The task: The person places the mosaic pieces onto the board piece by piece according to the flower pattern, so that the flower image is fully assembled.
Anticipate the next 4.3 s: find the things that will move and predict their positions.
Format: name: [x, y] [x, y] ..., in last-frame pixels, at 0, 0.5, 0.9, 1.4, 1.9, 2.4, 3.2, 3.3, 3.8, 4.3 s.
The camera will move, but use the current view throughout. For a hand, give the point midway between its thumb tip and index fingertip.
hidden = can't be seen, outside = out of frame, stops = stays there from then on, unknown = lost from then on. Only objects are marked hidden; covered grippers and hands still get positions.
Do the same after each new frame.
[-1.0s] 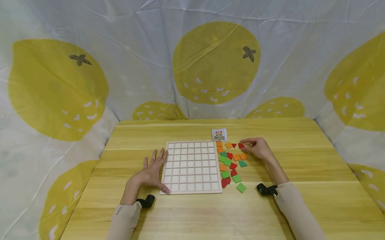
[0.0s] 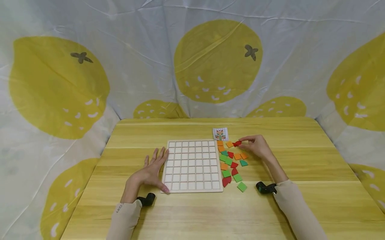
red quarter-circle tile: [238, 143] [208, 145] [201, 148] stops
right hand: [235, 144] [205, 146] [198, 149] [197, 149] [196, 149] [218, 142] [231, 146] stops

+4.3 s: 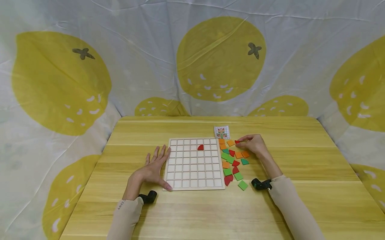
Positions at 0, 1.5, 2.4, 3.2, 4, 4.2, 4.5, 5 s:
red triangle tile: [237, 142] [195, 146] stops
right hand: [234, 144] [192, 148] [190, 147] [212, 142] [228, 150] stops

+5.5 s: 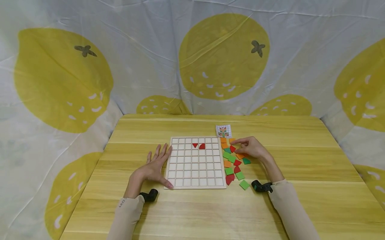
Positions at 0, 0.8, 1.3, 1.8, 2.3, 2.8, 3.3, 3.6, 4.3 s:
red quarter-circle tile: [233, 149] [234, 148] [233, 149] [233, 147] [211, 144] [194, 145] [190, 146] stops
right hand: [230, 149] [231, 150] [231, 150] [229, 149] [207, 145] [190, 147] [186, 147] stops

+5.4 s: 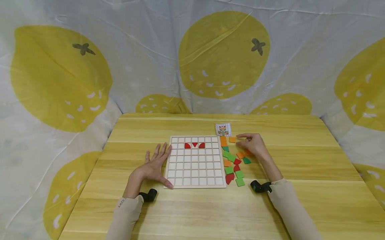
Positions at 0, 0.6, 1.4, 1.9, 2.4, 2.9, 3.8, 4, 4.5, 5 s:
orange square tile: [232, 139] [231, 141] [215, 145] [203, 151] stops
right hand: [233, 140] [230, 142] [212, 146] [200, 152] [200, 152] [199, 152] [231, 147] [236, 149] stops

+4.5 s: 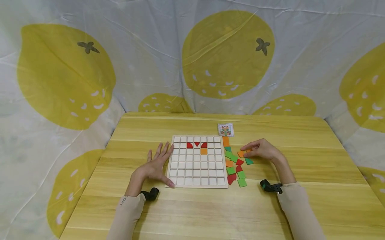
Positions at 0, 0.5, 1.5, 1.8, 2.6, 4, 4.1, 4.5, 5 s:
orange square tile: [241, 153] [239, 151] [223, 146] [205, 148] [198, 151] stops
right hand: [240, 153] [238, 152] [221, 148] [204, 150] [196, 151] [230, 143] [235, 143] [246, 145] [247, 152]

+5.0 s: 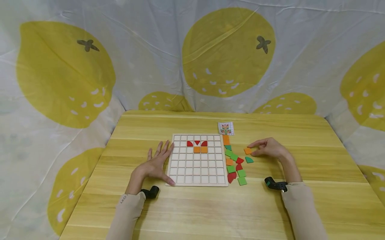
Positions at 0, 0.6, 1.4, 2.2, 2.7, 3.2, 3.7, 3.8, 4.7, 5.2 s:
orange square tile: [248, 151] [243, 147] [224, 142] [193, 149] stops
right hand: [247, 151] [243, 149] [222, 144] [190, 150] [188, 150] [187, 151] [199, 146] [211, 145] [229, 149] [226, 143]

